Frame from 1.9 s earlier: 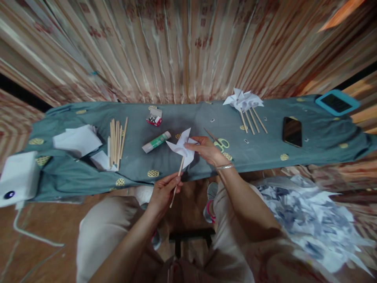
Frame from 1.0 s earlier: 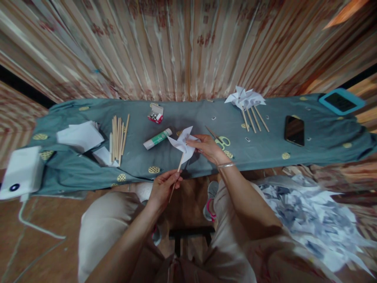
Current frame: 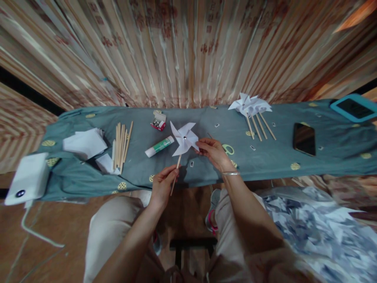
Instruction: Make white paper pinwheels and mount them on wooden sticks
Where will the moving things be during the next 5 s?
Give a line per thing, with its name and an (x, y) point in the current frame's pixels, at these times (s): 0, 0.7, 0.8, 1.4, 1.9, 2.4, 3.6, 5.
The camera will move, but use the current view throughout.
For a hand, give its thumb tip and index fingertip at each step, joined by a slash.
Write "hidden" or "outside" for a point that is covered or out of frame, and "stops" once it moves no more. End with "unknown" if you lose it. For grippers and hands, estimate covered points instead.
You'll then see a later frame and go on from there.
right hand: (194, 144)/(197, 146) (186, 151)/(190, 154) (186, 153)/(188, 154) (189, 150)/(191, 156) (196, 139)/(198, 142) (192, 143)/(195, 148) (182, 154)/(184, 158) (198, 140)/(200, 145)

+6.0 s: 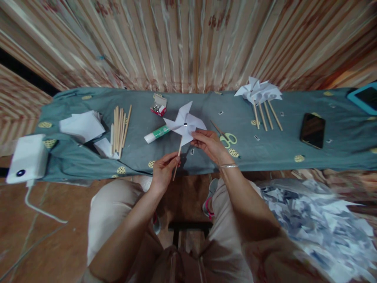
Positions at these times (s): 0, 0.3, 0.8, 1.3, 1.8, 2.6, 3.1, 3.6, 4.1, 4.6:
right hand: (190, 134)/(191, 135) (188, 135)/(186, 141) (210, 123)/(207, 126) (201, 127)/(202, 131) (200, 129)/(202, 131) (194, 134)/(196, 137) (188, 138)/(189, 142) (184, 141)/(184, 146) (219, 124)/(217, 134) (201, 129)/(203, 131)

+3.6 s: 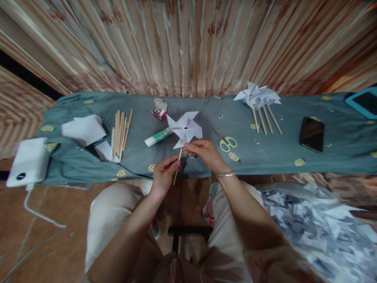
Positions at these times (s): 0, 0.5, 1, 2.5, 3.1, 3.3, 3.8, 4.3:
right hand: (184, 145)/(184, 150) (219, 129)/(216, 138) (201, 133)/(203, 135) (183, 146)/(185, 149) (213, 133)/(213, 142) (210, 131)/(210, 132) (200, 135)/(202, 136) (196, 139)/(200, 142)

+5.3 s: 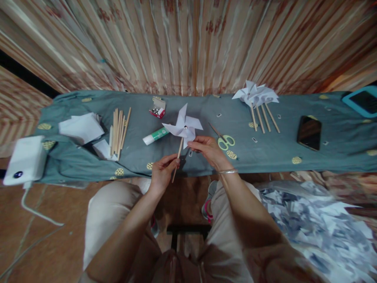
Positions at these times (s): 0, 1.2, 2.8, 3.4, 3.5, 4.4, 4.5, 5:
white paper pinwheel on wooden stick: (184, 129) (183, 126) (243, 97) (237, 97) stops
left hand: (183, 159)/(180, 156) (178, 156)/(175, 152) (182, 166)/(183, 160) (176, 168)/(177, 167) (165, 168)/(168, 170) unknown
right hand: (185, 144)/(189, 147) (173, 156)/(176, 159) (242, 109)/(248, 109) (187, 137)/(189, 130) (184, 140)/(187, 131) stops

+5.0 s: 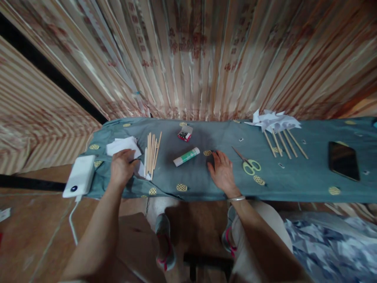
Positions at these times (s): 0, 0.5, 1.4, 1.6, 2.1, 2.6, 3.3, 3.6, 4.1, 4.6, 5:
white square paper sheet: (125, 146) (125, 146) (124, 149) (125, 149) (125, 150) (116, 140) (204, 168) (208, 168) (216, 162) (212, 173) (210, 173)
left hand: (136, 159)/(136, 151) (131, 158)/(131, 155) (134, 156)/(133, 155) (136, 157)/(127, 154) (132, 156)/(124, 151) (119, 143)/(121, 143) (192, 162)/(197, 166) (203, 164)/(198, 163) (201, 164)/(205, 163) (204, 185)/(206, 183) (203, 177)/(205, 168)
right hand: (210, 163)/(213, 154) (210, 163)/(212, 154) (210, 163)/(212, 154) (210, 163)/(212, 154) (210, 163)/(212, 154) (210, 163)/(212, 154) (209, 167)/(209, 167) (215, 166)/(214, 167) (230, 165)/(223, 162) (217, 187)/(213, 184) (217, 175)/(214, 177)

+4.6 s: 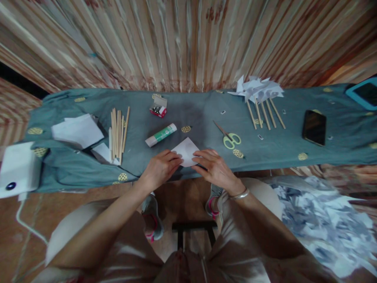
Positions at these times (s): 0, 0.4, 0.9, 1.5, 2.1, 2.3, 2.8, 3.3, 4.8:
left hand: (180, 165)/(183, 162) (178, 157)/(180, 147) (185, 173)/(191, 159) (185, 173)/(188, 157) (185, 174)/(189, 156) (185, 174)/(189, 157) (181, 174)/(186, 157) (168, 175)/(170, 161) (186, 159)/(186, 159)
right hand: (193, 166)/(190, 163) (194, 153)/(192, 155) (193, 151)/(192, 153) (193, 150)/(194, 153) (192, 150)/(194, 151) (189, 152)/(193, 150) (198, 155)/(198, 150) (206, 157)/(203, 154) (210, 155)/(198, 151)

